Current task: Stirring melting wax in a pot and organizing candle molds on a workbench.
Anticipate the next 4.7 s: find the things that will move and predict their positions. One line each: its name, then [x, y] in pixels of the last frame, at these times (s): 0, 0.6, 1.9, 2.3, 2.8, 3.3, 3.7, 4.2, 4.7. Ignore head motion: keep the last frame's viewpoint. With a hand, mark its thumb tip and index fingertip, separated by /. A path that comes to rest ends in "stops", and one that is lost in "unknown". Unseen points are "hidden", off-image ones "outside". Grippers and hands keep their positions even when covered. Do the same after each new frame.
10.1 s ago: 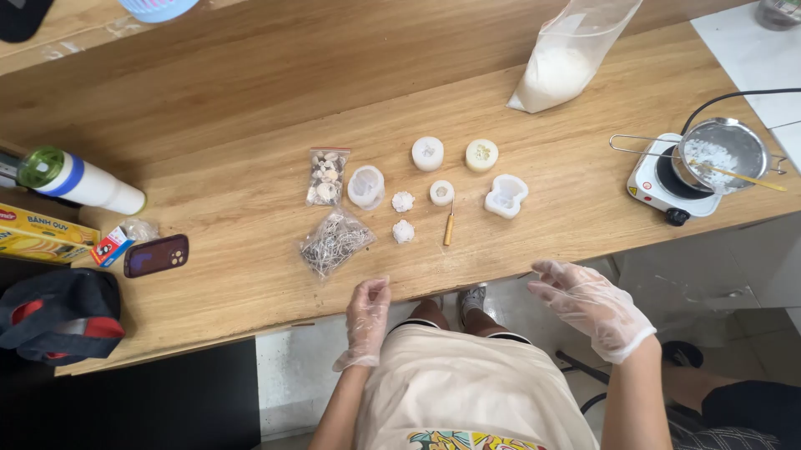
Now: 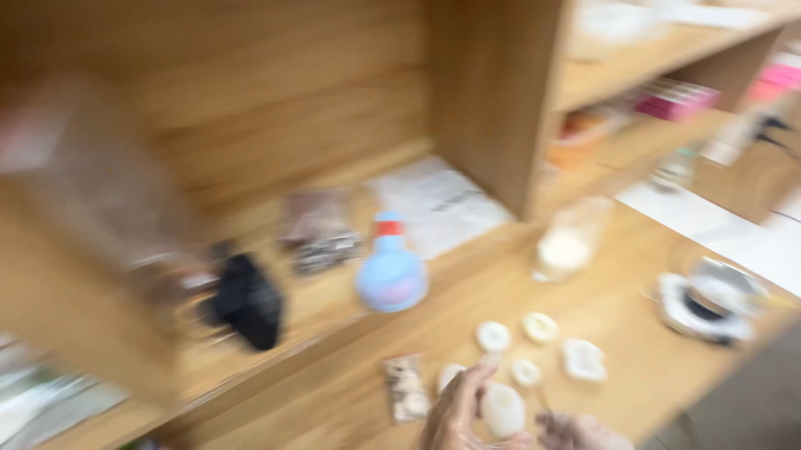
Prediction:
small white silicone mold: [503, 410] [617, 441] outside [690, 449] stops
gold stirring spoon: hidden [798, 381] outside outside outside outside outside outside outside
steel melting pot with wire handle: [722, 288] [722, 288] [722, 288] [722, 288] [722, 288] outside outside outside outside
left hand: [526, 436]/[490, 365] outside/[616, 412] outside/[658, 440] [733, 429]/[727, 368] [716, 427]/[714, 389] [718, 419]/[724, 394] [717, 420]/[723, 393] [718, 425]/[728, 401] [720, 428]/[729, 402]

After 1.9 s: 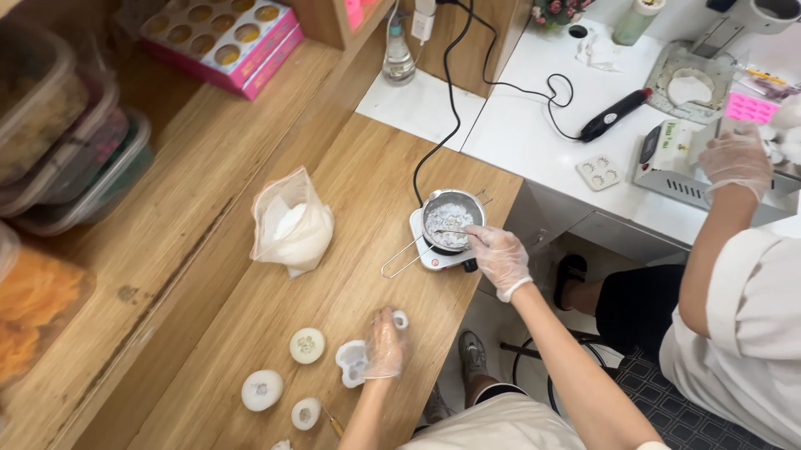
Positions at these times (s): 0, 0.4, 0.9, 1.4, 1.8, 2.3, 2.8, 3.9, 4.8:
gold stirring spoon: [456, 230] [455, 232] [466, 219] [465, 213] [462, 204] [463, 209] [457, 227] [462, 217] [463, 239]
steel melting pot with wire handle: [452, 221] [452, 221] [452, 221] [507, 207] [502, 206] [486, 211] [466, 217] [426, 225] [409, 214]
left hand: [404, 329]/[391, 309] [414, 275]/[383, 233] [410, 273]/[394, 243] [407, 267]/[400, 242] [407, 268]/[400, 242] [410, 270]/[406, 245] [412, 272]/[406, 246] [406, 283]/[400, 264] [405, 280]/[396, 263]
right hand: [469, 236]/[465, 231] [460, 240]/[455, 238] [474, 222]/[468, 221] [473, 210]/[466, 212] [473, 201]/[467, 202] [479, 203]/[471, 205] [467, 216]/[461, 222] [477, 212]/[474, 216] [477, 219]/[475, 228]

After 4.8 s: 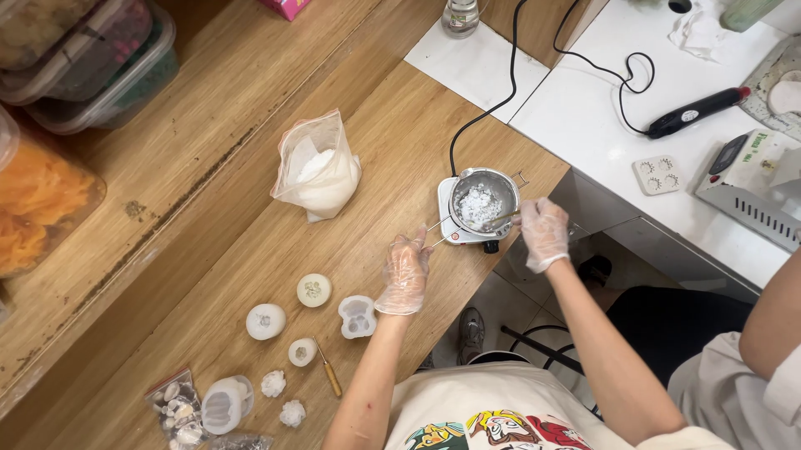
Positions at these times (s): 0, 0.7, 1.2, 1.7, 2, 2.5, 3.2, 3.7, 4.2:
gold stirring spoon: [501, 219] [488, 214] [484, 213] [489, 199] [494, 198] [497, 194] [505, 205] [500, 210] [515, 188]
right hand: [522, 202]/[517, 211] [501, 222]/[496, 220] [497, 216]/[492, 213] [494, 191]/[486, 193] [498, 189]/[490, 196] [515, 182]/[509, 190] [540, 198]/[529, 202] [529, 197]/[519, 202] [535, 189]/[526, 190]

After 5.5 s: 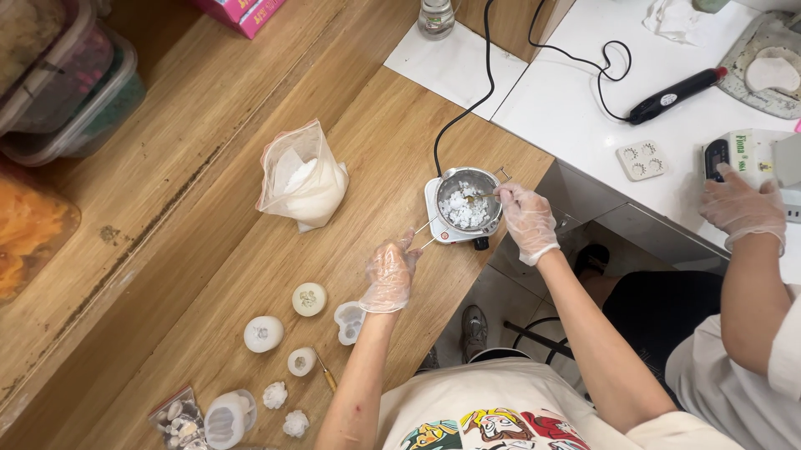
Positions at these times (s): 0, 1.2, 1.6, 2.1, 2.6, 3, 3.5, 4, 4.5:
gold stirring spoon: [483, 196] [493, 189] [481, 193] [494, 203] [497, 195] [482, 188] [463, 195] [470, 196] [483, 183]
right hand: [505, 189]/[497, 191] [496, 178]/[499, 186] [511, 181]/[502, 186] [516, 193]/[506, 198] [522, 185]/[513, 188] [506, 181]/[497, 182] [479, 185]/[472, 189] [483, 186]/[478, 196] [499, 182]/[488, 188]

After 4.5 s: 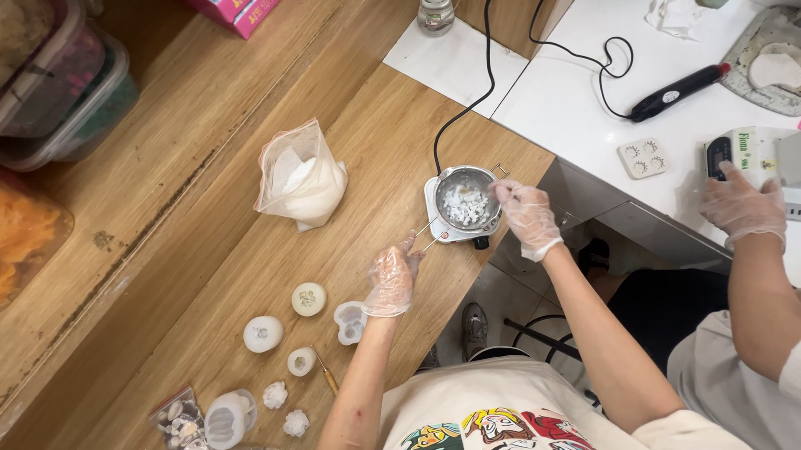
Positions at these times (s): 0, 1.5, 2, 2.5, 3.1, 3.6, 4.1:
gold stirring spoon: [482, 189] [489, 205] [493, 199] [486, 197] [484, 220] [494, 208] [489, 212]
right hand: [498, 188]/[488, 194] [519, 192]/[510, 198] [519, 189]/[510, 194] [510, 187]/[500, 192] [510, 206]/[503, 211] [513, 197]/[506, 201] [500, 195]/[505, 204]

